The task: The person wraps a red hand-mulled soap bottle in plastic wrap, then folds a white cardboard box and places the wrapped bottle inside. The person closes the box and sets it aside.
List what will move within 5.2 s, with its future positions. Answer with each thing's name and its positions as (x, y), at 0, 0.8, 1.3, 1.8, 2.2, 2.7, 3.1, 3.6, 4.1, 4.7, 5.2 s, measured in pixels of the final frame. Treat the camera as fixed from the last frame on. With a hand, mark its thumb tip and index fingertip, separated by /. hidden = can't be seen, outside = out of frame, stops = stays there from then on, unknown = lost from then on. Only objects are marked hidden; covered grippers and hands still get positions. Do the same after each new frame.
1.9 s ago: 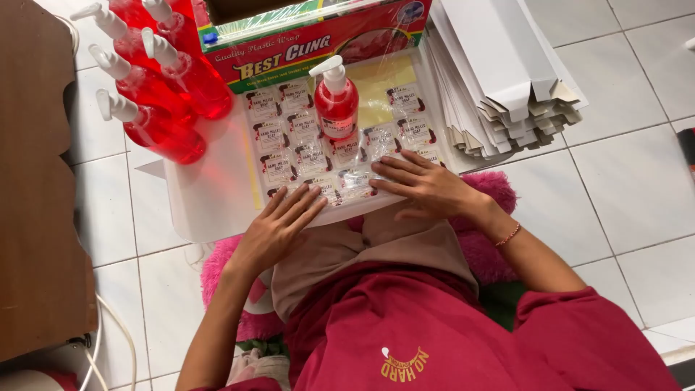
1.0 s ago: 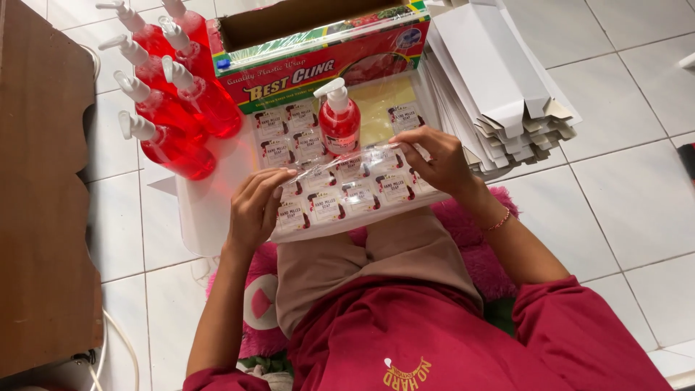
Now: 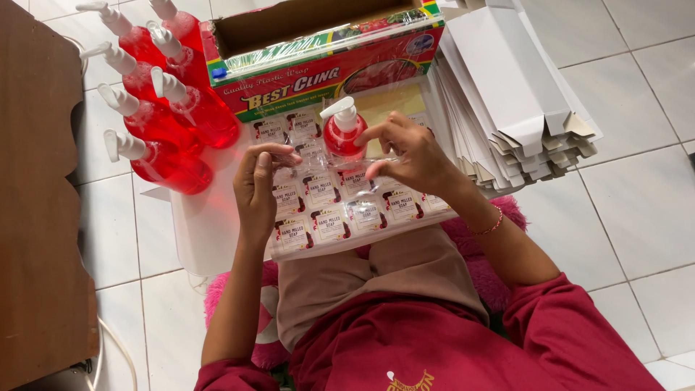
sheet of clear plastic wrap: (335, 172) (348, 162) (350, 155) (351, 155) (352, 155) (355, 155) (351, 149) (349, 141) (343, 140) stops
left hand: (262, 153)/(287, 149) (346, 144)/(332, 136) (338, 135)/(329, 134) (337, 121)/(329, 123) (344, 139)/(329, 139) (336, 134)/(328, 144) (322, 128)/(328, 111) (322, 112)/(314, 123) (311, 102)/(304, 111) (306, 103)/(309, 110) (330, 101)/(325, 104)
right hand: (359, 173)/(360, 140) (358, 138)/(360, 134) (358, 128)/(360, 123) (358, 122)/(362, 123) (356, 123)/(360, 122) (354, 112)/(358, 112) (353, 106)/(358, 106) (350, 98)/(357, 94) (351, 85)/(357, 85) (342, 97)/(349, 98) (336, 102)/(341, 99)

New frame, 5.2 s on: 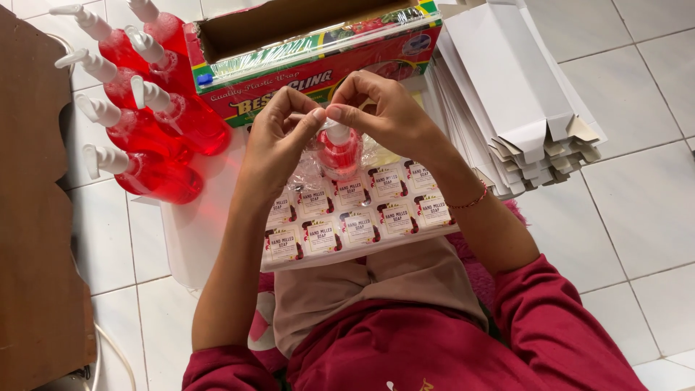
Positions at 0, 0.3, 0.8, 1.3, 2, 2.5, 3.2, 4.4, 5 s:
sheet of clear plastic wrap: (335, 155) (335, 154) (335, 158) (338, 152) (340, 149) (347, 150) (350, 140) (335, 132) (333, 134)
left hand: (324, 115)/(318, 117) (316, 109)/(310, 111) (318, 110)/(314, 114) (307, 122)/(319, 119) (285, 153)/(289, 151) (313, 173)/(306, 163) (300, 124)/(312, 130) (313, 116)/(311, 111) (307, 117)/(312, 119)
right hand: (330, 117)/(335, 112) (328, 110)/(336, 107) (328, 110)/(336, 107) (367, 105)/(357, 101) (397, 140)/(394, 140) (377, 159)/(395, 121) (384, 141)/(390, 134) (320, 91)/(321, 86) (343, 86)/(319, 102)

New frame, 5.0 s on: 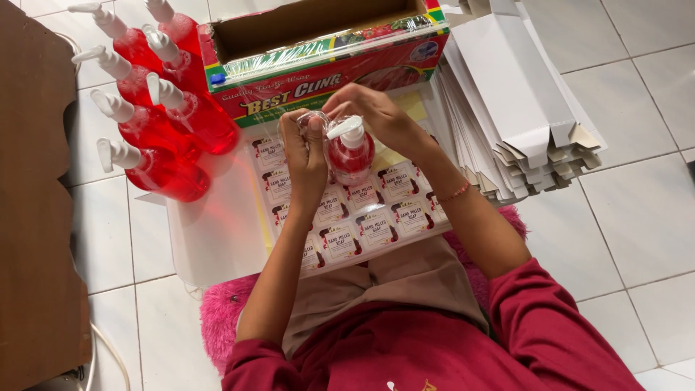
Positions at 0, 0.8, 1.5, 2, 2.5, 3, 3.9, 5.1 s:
sheet of clear plastic wrap: (339, 137) (313, 142) (339, 121) (343, 132) (342, 134) (350, 142) (328, 128) (330, 115)
blue slide cutter: (217, 78) (217, 78) (217, 78) (217, 78) (217, 78) (217, 78) (217, 78) (360, 44)
left hand: (315, 120)/(319, 122) (262, 127)/(270, 125) (341, 83)/(338, 82) (364, 99)/(351, 93) (316, 88)/(334, 85) (288, 168)/(293, 155) (242, 129)/(233, 117) (251, 131)/(244, 115)
right hand: (350, 91)/(326, 106) (335, 163)/(331, 144) (336, 169)/(332, 135) (376, 129)/(340, 115) (358, 156)/(352, 128) (404, 153)/(401, 137) (301, 62)/(286, 57) (373, 42)/(359, 43)

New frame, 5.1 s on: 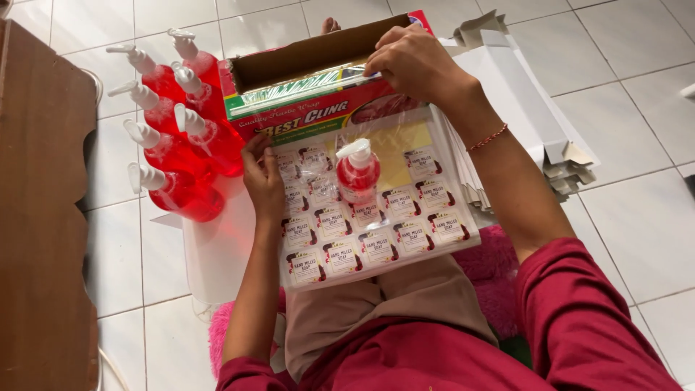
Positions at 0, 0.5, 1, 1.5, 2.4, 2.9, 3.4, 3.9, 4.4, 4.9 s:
sheet of clear plastic wrap: (342, 136) (350, 135) (350, 123) (348, 133) (342, 142) (343, 146) (342, 145) (351, 146) (353, 142) (353, 141)
blue slide cutter: (371, 72) (442, 57) (450, 60) stops
left hand: (269, 152)/(263, 137) (265, 138)/(264, 127) (268, 124)/(281, 122) (249, 133)/(264, 119) (257, 125)/(270, 133) (265, 123)/(274, 131) (255, 117)/(266, 123) (320, 149)/(308, 127) (339, 150)/(332, 118) (320, 124)/(310, 130)
right hand: (382, 70)/(369, 71) (443, 72)/(445, 71) (411, 82)/(411, 94) (416, 94)/(414, 102) (381, 127)/(385, 119) (385, 122)/(386, 106) (380, 135)/(387, 122) (377, 139)/(380, 129) (377, 116)/(382, 115) (382, 128)/(388, 114)

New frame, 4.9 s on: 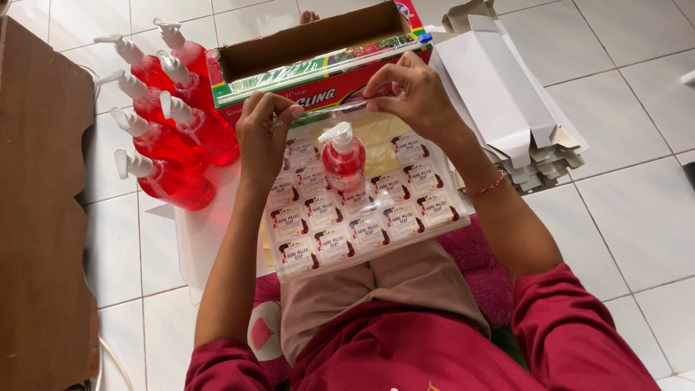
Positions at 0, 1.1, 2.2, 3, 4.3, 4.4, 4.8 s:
sheet of clear plastic wrap: (336, 124) (335, 129) (336, 129) (336, 127) (355, 177) (356, 174) (359, 161)
left hand: (302, 106)/(292, 113) (311, 107)/(300, 112) (313, 123)/(307, 123) (312, 117)/(304, 119) (309, 130)/(311, 126) (316, 123)/(318, 121) (325, 88)/(326, 88)
right hand: (363, 111)/(369, 96) (352, 104)/(358, 104) (357, 102)/(364, 102) (357, 104)/(364, 103) (360, 114)/(357, 108) (375, 109)/(372, 106) (385, 98)/(373, 82)

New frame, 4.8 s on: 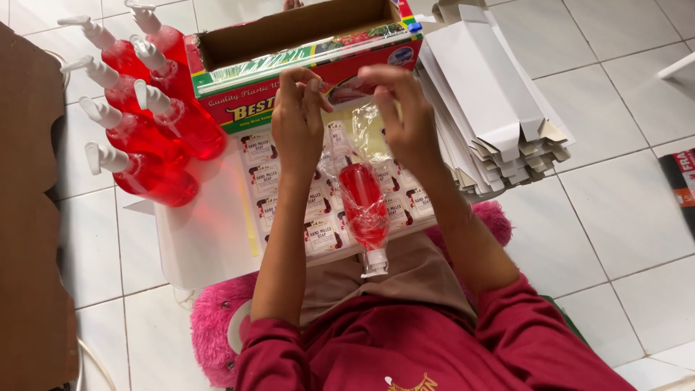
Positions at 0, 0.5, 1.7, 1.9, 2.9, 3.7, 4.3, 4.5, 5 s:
sheet of clear plastic wrap: (350, 157) (344, 144) (361, 155) (362, 155) (349, 155) (340, 163) (343, 168) (355, 154) (373, 135)
small white soap label sticker: hidden hidden (358, 133) (355, 128) (352, 109) (344, 110) (383, 84) (353, 109) (363, 111)
left hand: (314, 80)/(315, 79) (308, 67)/(310, 65) (355, 121)/(361, 119) (357, 142)/(363, 139) (362, 182)/(369, 179) (341, 191)/(349, 185) (324, 194)/(333, 202) (321, 166)/(330, 166) (345, 115)/(349, 110)
right hand: (377, 92)/(365, 74) (353, 114)/(343, 111) (358, 120)/(353, 114) (355, 118)/(351, 112) (351, 112)/(349, 104) (355, 100)/(357, 95) (390, 81)/(388, 77) (367, 98)/(364, 90) (368, 120)/(371, 92)

